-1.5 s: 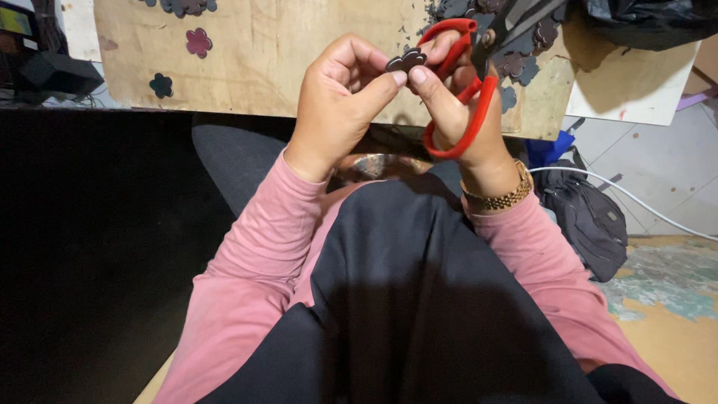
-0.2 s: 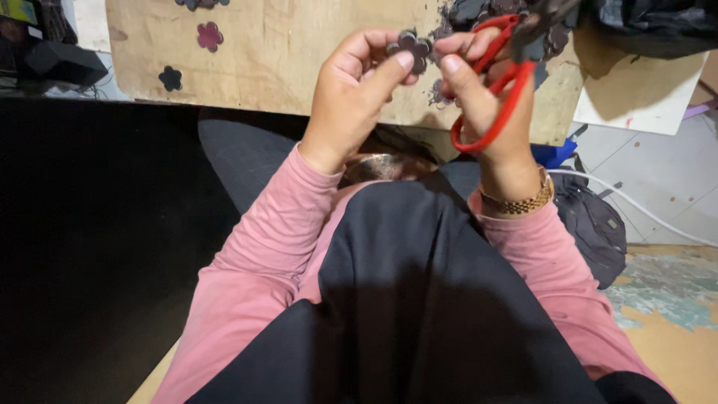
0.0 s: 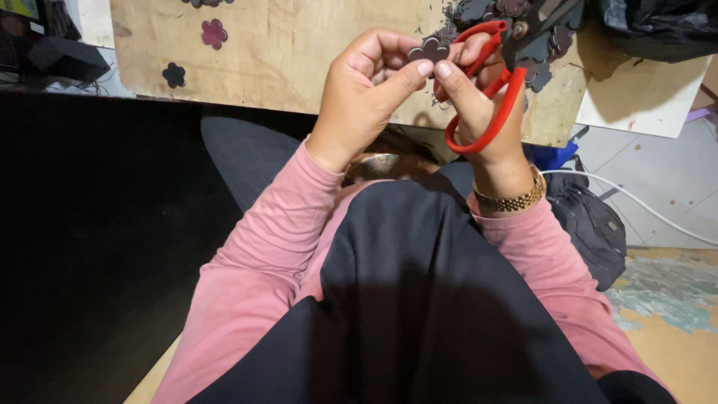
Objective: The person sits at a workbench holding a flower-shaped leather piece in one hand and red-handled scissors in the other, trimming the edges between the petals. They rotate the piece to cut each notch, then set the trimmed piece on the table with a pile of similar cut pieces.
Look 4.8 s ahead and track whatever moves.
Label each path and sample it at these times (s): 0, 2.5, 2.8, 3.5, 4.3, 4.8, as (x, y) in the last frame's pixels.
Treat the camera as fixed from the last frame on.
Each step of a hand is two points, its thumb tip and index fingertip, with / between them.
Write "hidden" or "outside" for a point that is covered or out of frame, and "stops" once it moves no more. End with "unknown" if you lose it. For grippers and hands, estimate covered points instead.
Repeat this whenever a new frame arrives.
brown leather flower piece: (427, 54) (430, 77) (445, 66) (433, 10) (432, 23) (430, 31)
red-handled scissors: (512, 47) (502, 66) (526, 60) (526, 49) (460, 82) (452, 83)
right hand: (442, 69)/(465, 56) (439, 84)/(459, 78) (454, 77)/(475, 68) (458, 73)/(473, 58) (417, 119)/(416, 91) (418, 118)/(415, 97)

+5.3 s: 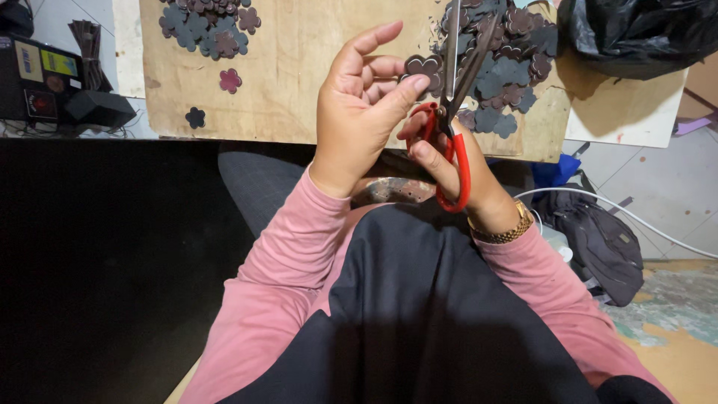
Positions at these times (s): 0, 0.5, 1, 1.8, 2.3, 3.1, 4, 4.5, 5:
brown leather flower piece: (423, 74) (404, 75) (418, 73) (432, 81) (435, 79) (432, 77) (419, 73) (414, 81) (415, 79)
red-handled scissors: (447, 114) (448, 115) (439, 122) (438, 127) (439, 125) (437, 121) (435, 127) stops
left hand: (418, 84)/(396, 24) (402, 77)/(404, 56) (405, 80)/(400, 65) (422, 93)/(402, 56) (425, 92)/(402, 55) (421, 87)/(396, 51) (406, 86)/(404, 94) (404, 93)/(398, 101) (403, 90)/(399, 98)
right hand: (416, 148)/(408, 133) (416, 147)/(411, 131) (410, 159)/(409, 122) (403, 163)/(403, 133) (414, 154)/(414, 138) (433, 148)/(418, 147) (439, 159)/(410, 153) (432, 165)/(412, 155) (438, 161)/(423, 163)

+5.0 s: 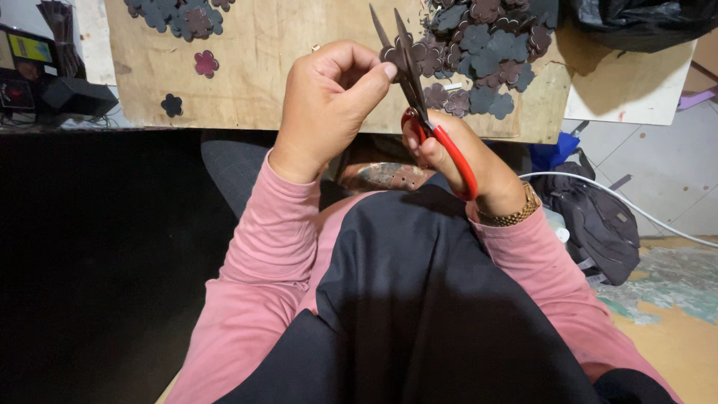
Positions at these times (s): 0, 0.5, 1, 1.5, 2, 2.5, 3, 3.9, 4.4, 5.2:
brown leather flower piece: (402, 57) (412, 55) (399, 34) (420, 37) (408, 48) (403, 42) (392, 44) (419, 83) (411, 83) (413, 79)
red-handled scissors: (422, 113) (426, 111) (424, 103) (515, 35) (496, 42) (505, 47) (441, 83) (432, 107) (426, 114) (425, 110)
left hand: (389, 69)/(385, 78) (401, 70)/(396, 79) (384, 52)/(383, 56) (405, 61)/(405, 52) (398, 51)/(394, 48) (393, 47)/(387, 42) (385, 47)/(381, 36) (413, 82)/(413, 69) (406, 74)/(405, 69) (408, 71)/(406, 66)
right hand: (427, 147)/(413, 148) (429, 144)/(410, 142) (412, 137)/(420, 132) (434, 57)/(454, 42) (424, 65)/(450, 51) (444, 66)/(466, 49) (411, 111)/(415, 88) (414, 139)/(402, 105) (412, 144)/(398, 116) (413, 130)/(402, 129)

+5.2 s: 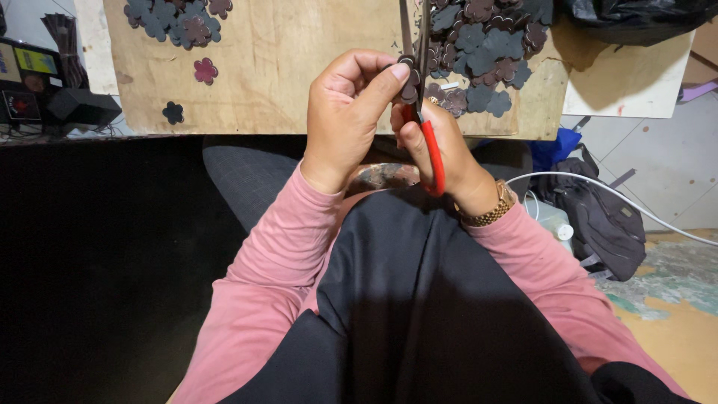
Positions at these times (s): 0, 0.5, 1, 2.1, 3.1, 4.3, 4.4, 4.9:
brown leather flower piece: (405, 79) (400, 78) (396, 80) (392, 77) (379, 73) (373, 55) (373, 53) (372, 47)
left hand: (399, 71)/(398, 67) (395, 71)/(394, 66) (391, 70)/(393, 67) (389, 66)/(386, 66) (382, 62)/(383, 60) (379, 61)/(368, 52) (377, 58)/(367, 52) (375, 52)/(356, 27)
right hand: (407, 129)/(397, 129) (407, 129)/(401, 134) (407, 128)/(408, 140) (406, 129)/(404, 135) (405, 132)/(408, 144) (403, 130)/(404, 143) stops

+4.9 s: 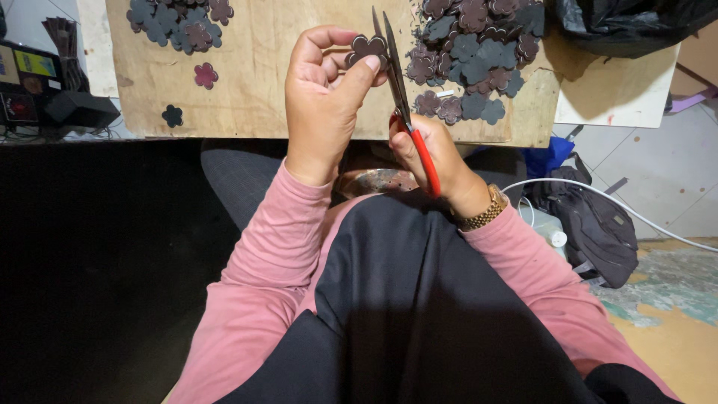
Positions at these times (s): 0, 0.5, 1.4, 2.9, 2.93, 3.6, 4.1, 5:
brown leather flower piece: (368, 55) (371, 61) (371, 64) (385, 68) (385, 69) (382, 70) (377, 73) (374, 60)
red-handled scissors: (405, 114) (406, 116) (408, 117) (412, 117) (412, 117) (413, 119) (411, 120) (423, 97)
left hand: (371, 59)/(353, 35) (378, 70)/(352, 32) (378, 73)/(352, 36) (389, 79)/(364, 42) (389, 79)/(364, 42) (387, 82)/(363, 42) (379, 81)/(361, 49) (360, 67)/(353, 30)
right hand: (396, 136)/(398, 149) (399, 141)/(397, 144) (403, 141)/(402, 149) (406, 148)/(395, 136) (406, 147)/(395, 137) (409, 147)/(403, 147) (405, 150)/(408, 145) (430, 127)/(399, 125)

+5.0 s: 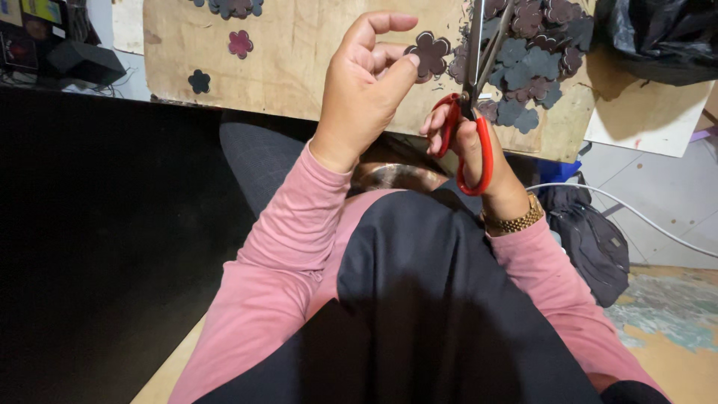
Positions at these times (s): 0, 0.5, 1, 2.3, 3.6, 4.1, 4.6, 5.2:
brown leather flower piece: (427, 54) (426, 45) (435, 74) (456, 100) (450, 92) (439, 84) (439, 89) (440, 90)
red-handled scissors: (468, 99) (459, 113) (459, 121) (462, 124) (460, 123) stops
left hand: (412, 59)/(411, 20) (422, 56)/(412, 24) (438, 70)/(438, 57) (453, 90)/(448, 90) (445, 83)/(441, 84) (441, 74)/(440, 57) (442, 82)/(434, 50) (443, 81)/(430, 48)
right hand: (473, 130)/(435, 124) (462, 138)/(424, 132) (459, 149)/(426, 133) (457, 156)/(431, 126) (453, 145)/(440, 145) (456, 146)/(431, 139) (452, 150)/(433, 143) (453, 148)/(435, 144)

